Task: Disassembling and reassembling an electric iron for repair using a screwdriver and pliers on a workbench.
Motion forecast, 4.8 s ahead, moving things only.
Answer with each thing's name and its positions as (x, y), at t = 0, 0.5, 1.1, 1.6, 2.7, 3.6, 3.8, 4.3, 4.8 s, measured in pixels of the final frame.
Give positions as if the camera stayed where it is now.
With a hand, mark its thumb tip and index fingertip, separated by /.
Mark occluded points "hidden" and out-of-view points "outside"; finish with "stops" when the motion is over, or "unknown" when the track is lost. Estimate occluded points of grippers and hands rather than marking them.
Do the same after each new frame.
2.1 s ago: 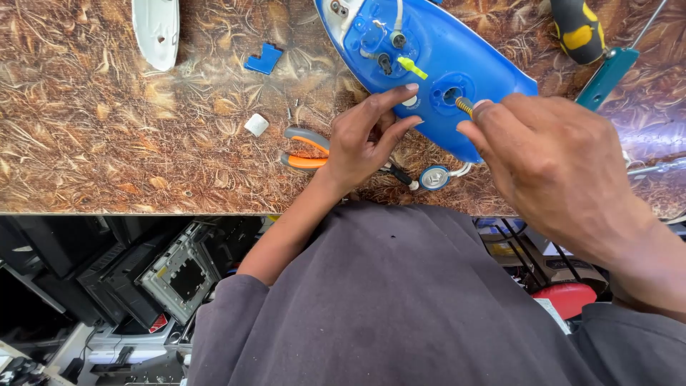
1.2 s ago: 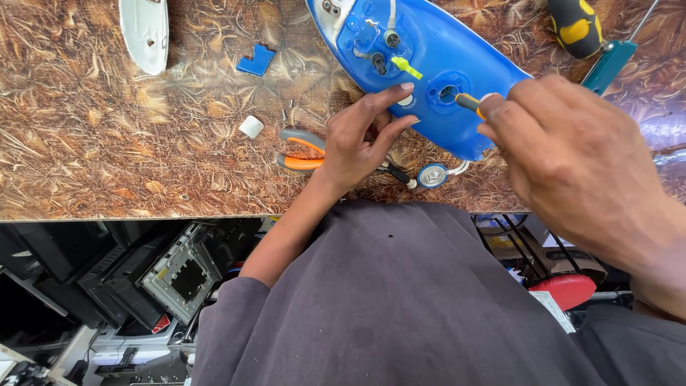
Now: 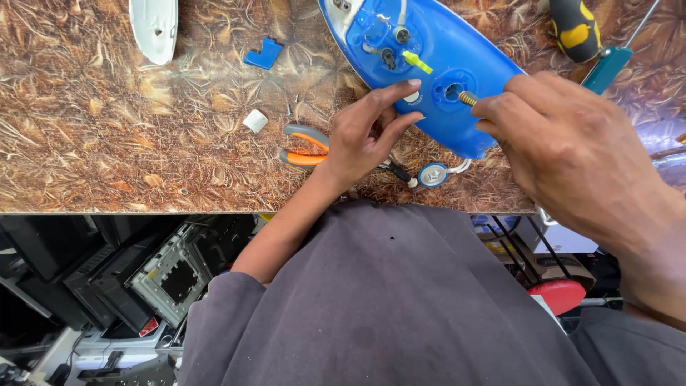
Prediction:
orange and black screwdriver: (471, 101) (477, 110) (461, 107) (450, 106) (475, 106) hidden hidden (454, 101) (452, 100)
left hand: (418, 118)/(411, 86) (416, 117)/(408, 86) (414, 118)/(408, 88) (400, 124)/(399, 87) stops
right hand: (481, 127)/(486, 117) (464, 125)/(487, 120) (493, 113)/(483, 107) (491, 131)/(463, 113) (469, 106)/(482, 105) (478, 132)/(476, 135) (477, 132)/(478, 133) (460, 111)/(482, 139) (464, 119)/(471, 81)

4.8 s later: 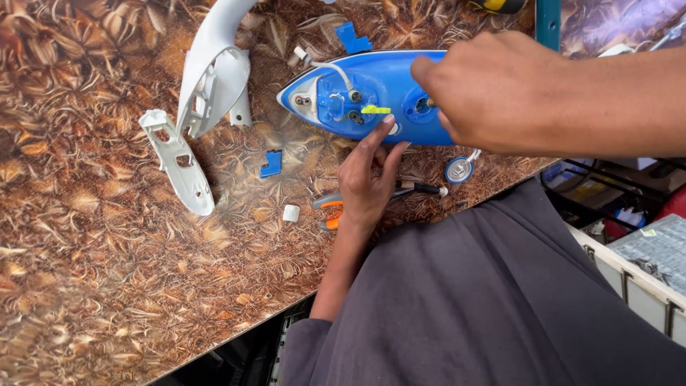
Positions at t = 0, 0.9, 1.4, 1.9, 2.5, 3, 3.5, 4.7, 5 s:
right hand: (450, 111)/(436, 79) (459, 114)/(456, 119) (458, 103)/(460, 106) (445, 109)/(452, 98) (463, 114)/(449, 115) (450, 99)/(453, 121) (460, 106)/(443, 100) (447, 96)/(466, 106) (429, 95)/(448, 114)

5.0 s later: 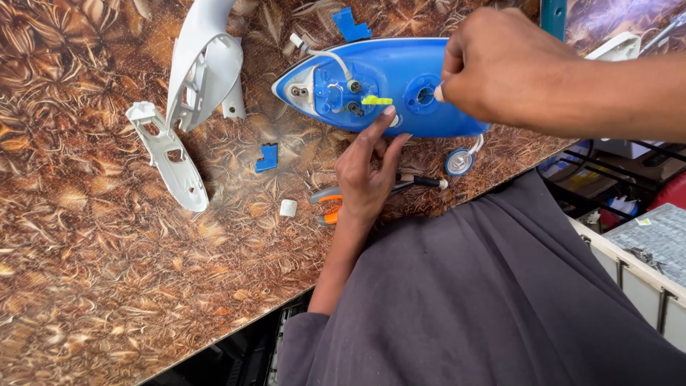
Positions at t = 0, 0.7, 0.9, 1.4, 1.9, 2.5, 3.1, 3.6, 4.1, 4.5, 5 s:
orange and black screwdriver: hidden (537, 78) (514, 78) (488, 159) (486, 165) (460, 178) (415, 166) stops
black screwdriver with beige collar and white cap: (424, 181) (424, 181) (424, 181) (424, 181) (424, 181) (424, 181) (424, 181) (472, 180) (493, 80) (481, 84) (504, 64)
left hand: (405, 137)/(387, 112) (400, 141)/(385, 120) (400, 141)/(385, 120) (448, 171)/(444, 161) (427, 167)/(431, 162) (325, 164)/(317, 156) (374, 173)/(375, 169) (395, 191)/(388, 173) (427, 151)/(419, 124) (404, 148)/(417, 121) (400, 148)/(417, 122)
right hand: (436, 86)/(456, 106) (536, 90)/(487, 63) (524, 94)/(493, 73) (462, 179)/(445, 161) (468, 184)/(447, 167) (465, 185)/(456, 179) (427, 176)/(410, 172) (474, 188)/(474, 175) (469, 89)/(477, 71) (460, 96)/(465, 78) (493, 74)/(498, 55)

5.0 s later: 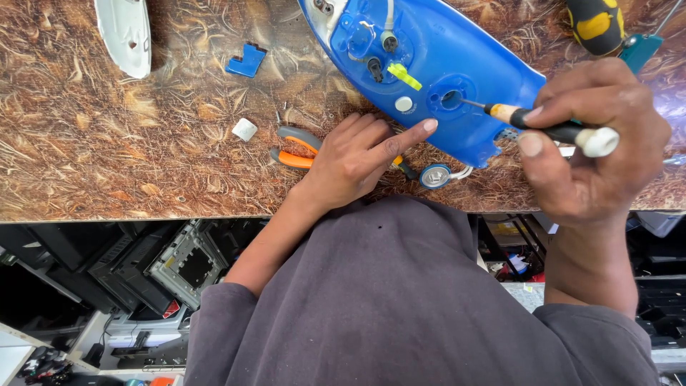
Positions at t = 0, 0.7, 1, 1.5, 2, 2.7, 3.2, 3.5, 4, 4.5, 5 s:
black screwdriver with beige collar and white cap: (541, 123) (506, 121) (511, 121) (521, 124) (514, 122) (506, 126) (516, 115) (523, 109) (497, 115) (472, 120) (486, 120)
left hand: (392, 137)/(424, 124) (396, 139)/(425, 124) (395, 138)/(423, 123) (396, 139)/(423, 125) (396, 140)/(424, 126) (397, 139)/(424, 125) (396, 141)/(423, 126) (397, 142)/(424, 125) (400, 152)/(434, 132) (394, 143)/(424, 130) (391, 138)/(422, 128)
right hand: (528, 130)/(544, 112) (488, 129)/(492, 111) (490, 132)/(498, 112) (500, 131)/(510, 113) (494, 132)/(503, 113) (489, 133)/(496, 117) (499, 126)/(506, 107) (507, 110)/(520, 95) (489, 144)/(480, 130) (492, 144)/(487, 130) (471, 140)/(517, 137)

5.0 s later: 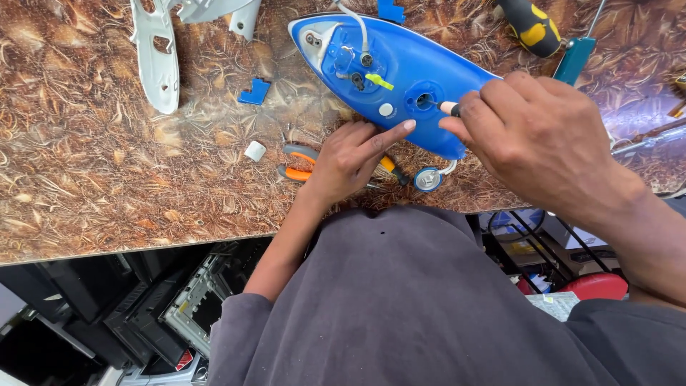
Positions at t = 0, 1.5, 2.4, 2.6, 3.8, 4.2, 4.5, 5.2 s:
orange and black screwdriver: (389, 165) (389, 165) (389, 165) (389, 165) (389, 165) (389, 149) (414, 189) (469, 102)
black screwdriver with beige collar and white cap: (454, 109) (443, 105) (450, 112) (448, 108) (571, 29) (567, 17) stops
left hand: (380, 140)/(403, 124) (381, 140)/(404, 123) (379, 139)/(402, 123) (379, 139)/(403, 123) (365, 151)/(386, 147) (355, 148)/(363, 140) (382, 190)/(390, 182) (374, 141)/(373, 127)
right hand: (441, 123)/(480, 117) (451, 106)/(460, 106) (434, 131)/(471, 125) (454, 128)/(460, 104) (576, 37)/(586, 14) (558, 100)/(557, 85) (427, 201)/(418, 183) (479, 107)/(490, 100)

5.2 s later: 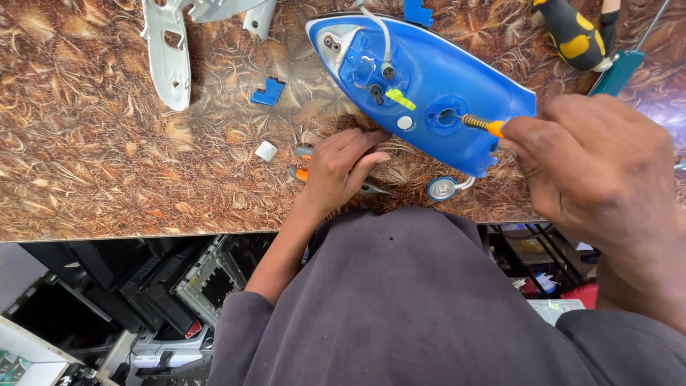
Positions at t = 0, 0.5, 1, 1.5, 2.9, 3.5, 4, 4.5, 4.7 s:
orange and black screwdriver: (491, 127) (487, 120) (478, 123) (465, 134) (458, 128) (453, 126) (466, 140) (478, 152) (495, 153)
left hand: (387, 156)/(386, 139) (387, 139)/(382, 135) (384, 139)/(379, 136) (383, 140)/(375, 143) (382, 140)/(372, 144) (381, 143)/(374, 142) (384, 144)/(377, 143) (376, 152)/(369, 148) (374, 150)/(365, 150)
right hand: (501, 137)/(514, 130) (509, 117)/(511, 123) (500, 118)/(497, 132) (484, 160)/(476, 148) (491, 145)/(473, 140) (499, 169)/(467, 134) (476, 141)/(456, 114) (495, 156)/(468, 123) (508, 165)/(480, 119)

